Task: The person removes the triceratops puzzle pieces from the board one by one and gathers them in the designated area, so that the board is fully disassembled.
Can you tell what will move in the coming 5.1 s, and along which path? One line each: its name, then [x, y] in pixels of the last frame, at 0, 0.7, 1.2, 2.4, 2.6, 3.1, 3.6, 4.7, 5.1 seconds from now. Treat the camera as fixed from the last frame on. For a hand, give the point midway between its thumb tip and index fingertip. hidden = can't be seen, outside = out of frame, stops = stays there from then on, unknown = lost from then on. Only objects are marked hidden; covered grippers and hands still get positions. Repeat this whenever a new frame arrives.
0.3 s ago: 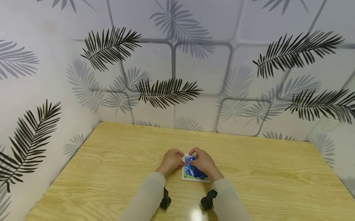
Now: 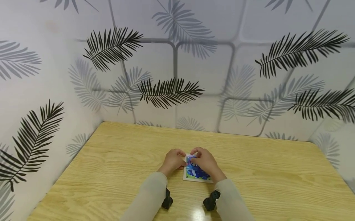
puzzle piece with blue frill and pale sky: [191, 159] [199, 157] [221, 162] [224, 163] stops
right hand: [191, 153] [200, 149] [220, 154] [223, 152] [218, 150] [201, 152] [194, 155] [194, 156] [196, 154]

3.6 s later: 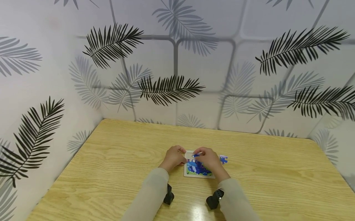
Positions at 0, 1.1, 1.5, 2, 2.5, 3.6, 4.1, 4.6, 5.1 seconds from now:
puzzle piece with blue head and white horn: [197, 157] [198, 156] [198, 155] [197, 156] [213, 154] [233, 162] stops
right hand: [194, 152] [194, 153] [196, 151] [197, 149] [214, 147] [231, 153] [232, 152] [228, 150] [209, 151]

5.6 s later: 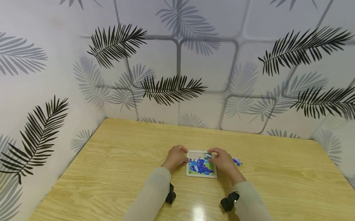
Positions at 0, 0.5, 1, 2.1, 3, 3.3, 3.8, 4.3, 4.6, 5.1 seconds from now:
puzzle piece with mountain scenery: [208, 157] [208, 157] [208, 157] [208, 155] [225, 153] [237, 155] [247, 162] stops
right hand: [207, 152] [207, 152] [207, 153] [207, 152] [223, 148] [235, 151] [244, 156] [246, 157] [246, 157] [236, 152]

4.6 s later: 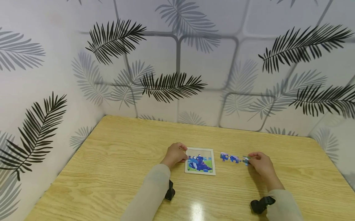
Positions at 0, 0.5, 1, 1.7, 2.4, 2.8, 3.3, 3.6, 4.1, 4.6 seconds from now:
puzzle piece with light blue snout: [192, 161] [192, 161] [192, 161] [192, 161] [192, 159] [191, 159] [192, 158] [198, 157] [220, 163] [228, 168]
right hand: [244, 154] [235, 149] [203, 150] [194, 155] [194, 154] [195, 153] [195, 152] [201, 151] [220, 156] [229, 160]

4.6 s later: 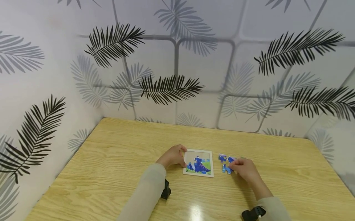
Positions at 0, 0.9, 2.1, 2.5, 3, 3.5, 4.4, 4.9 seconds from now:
puzzle piece with dark blue body: [198, 163] [198, 163] [198, 163] [198, 162] [199, 161] [199, 162] [215, 162] [237, 170]
right hand: [227, 162] [224, 159] [197, 156] [197, 156] [198, 155] [198, 154] [214, 154] [234, 160]

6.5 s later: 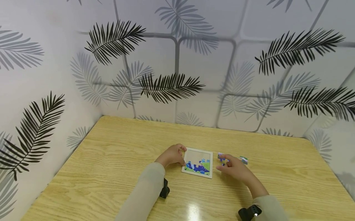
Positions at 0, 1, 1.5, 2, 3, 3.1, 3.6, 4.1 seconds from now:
left hand: [187, 154] [187, 154] [187, 154] [193, 149] [201, 161] [201, 161] [201, 161] [202, 157]
right hand: [215, 157] [205, 159] stops

